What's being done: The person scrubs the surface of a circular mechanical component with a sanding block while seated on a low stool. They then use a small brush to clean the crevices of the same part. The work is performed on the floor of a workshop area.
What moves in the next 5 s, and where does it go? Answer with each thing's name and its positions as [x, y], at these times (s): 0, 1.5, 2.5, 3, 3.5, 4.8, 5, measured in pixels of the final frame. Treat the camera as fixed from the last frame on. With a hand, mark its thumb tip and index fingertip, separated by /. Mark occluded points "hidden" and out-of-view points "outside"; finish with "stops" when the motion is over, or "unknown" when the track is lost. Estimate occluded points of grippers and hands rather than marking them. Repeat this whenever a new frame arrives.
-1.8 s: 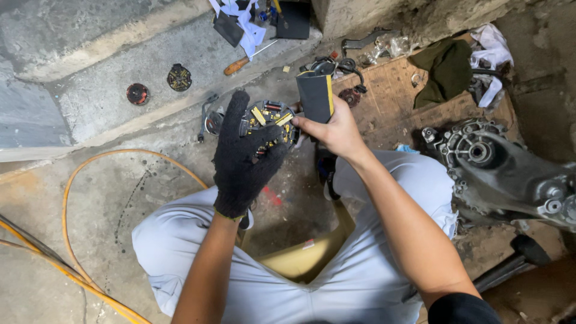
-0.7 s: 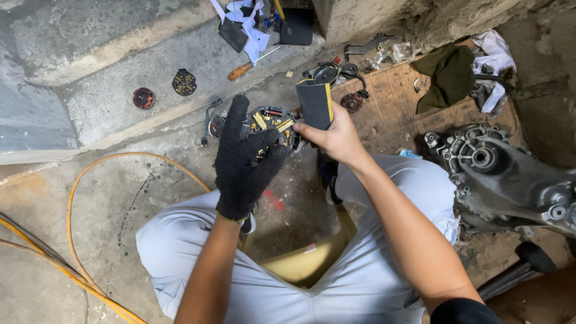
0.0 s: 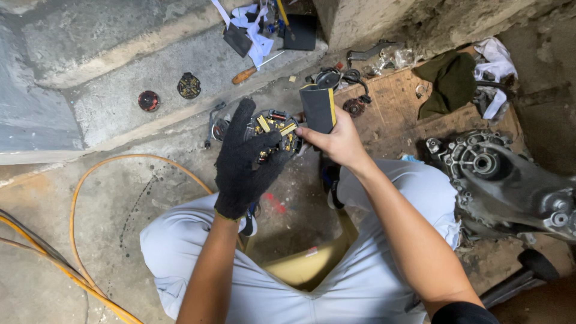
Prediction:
round motor brush plate with brass holders: [274, 137] [265, 130] [263, 125] [259, 122] [262, 123] stops
folded black and yellow sandpaper block: [318, 110] [311, 131] [283, 135] [282, 132] stops
left hand: [283, 152]/[274, 131] [278, 144]/[268, 129] [276, 143]/[267, 126] stops
right hand: [299, 132]/[302, 114] [320, 147]/[318, 118] [300, 152]/[286, 132] [301, 149]/[286, 130] [300, 149]/[285, 129] [304, 147]/[291, 128] [304, 149]/[291, 129]

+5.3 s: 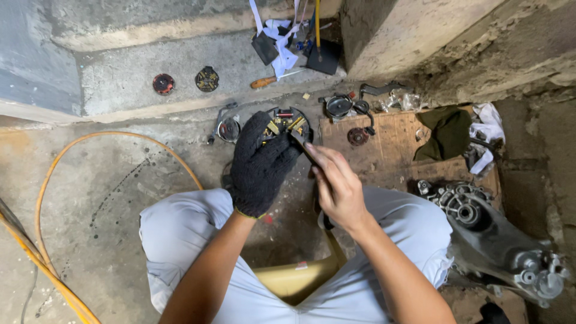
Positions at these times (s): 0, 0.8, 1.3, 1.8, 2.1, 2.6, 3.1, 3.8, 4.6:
left hand: [295, 153]/[287, 135] [292, 155]/[284, 130] [293, 155]/[287, 134] [293, 155]/[285, 128] [290, 154]/[281, 131] [288, 158]/[272, 120] [288, 155]/[276, 118] [273, 150]/[269, 118] [292, 155]/[273, 117]

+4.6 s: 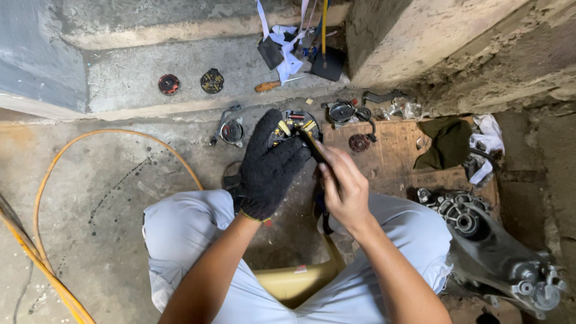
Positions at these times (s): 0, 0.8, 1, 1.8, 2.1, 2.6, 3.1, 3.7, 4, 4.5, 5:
folded black and yellow sandpaper block: [314, 148] [312, 150] [312, 150] [313, 152] [306, 151] [302, 146] stops
left hand: [295, 158]/[278, 120] [288, 152]/[269, 115] [290, 151]/[271, 114] [297, 159]/[281, 124] [284, 154]/[267, 119] [289, 156]/[268, 118] [296, 159]/[276, 120] [288, 159]/[275, 126] [292, 160]/[276, 129] [292, 161]/[276, 122] [296, 157]/[278, 123]
right hand: [324, 166]/[321, 148] [322, 167]/[318, 147] [322, 166]/[319, 148] [321, 167]/[318, 148] [318, 168]/[313, 149] [319, 169]/[312, 149] [316, 171]/[307, 149] [315, 171]/[306, 147] [315, 172]/[308, 150] stops

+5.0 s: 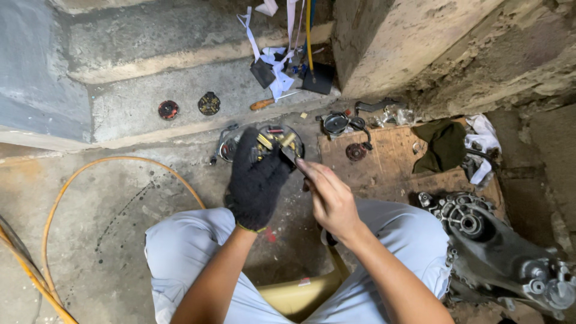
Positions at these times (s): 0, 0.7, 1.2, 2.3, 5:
round motor brush plate with brass holders: [277, 148] [276, 156] [279, 162] [308, 156] [258, 149]
folded black and yellow sandpaper block: [292, 158] [353, 136] [343, 143] [362, 154] hidden
left hand: [290, 169]/[271, 138] [284, 174]/[275, 156] [282, 177]/[277, 163] [295, 171]/[279, 134] [247, 166]/[240, 144]
right hand: [314, 181]/[302, 160] [354, 146]/[353, 135] [325, 159]/[326, 137] [337, 162]/[346, 149] unknown

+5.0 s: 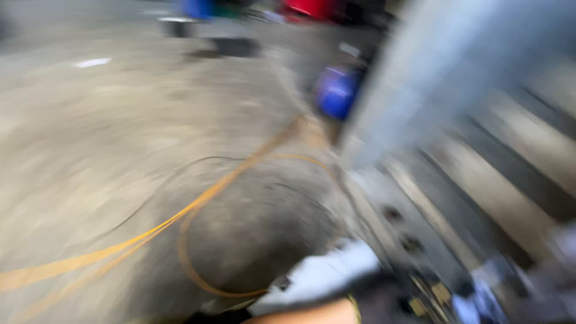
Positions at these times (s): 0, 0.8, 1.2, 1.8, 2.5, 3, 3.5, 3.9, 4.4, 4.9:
round motor brush plate with brass holders: [428, 302] [392, 323] outside outside outside [418, 295] [416, 300] [415, 301] [418, 311] [417, 308]
left hand: [409, 293]/[424, 283] [383, 308]/[395, 295] [394, 313]/[403, 302] [414, 317]/[426, 309] [408, 308]/[417, 307] [404, 290]/[414, 272] [404, 297]/[412, 278] [402, 297]/[410, 280] [402, 307]/[411, 288] [403, 306]/[410, 287]

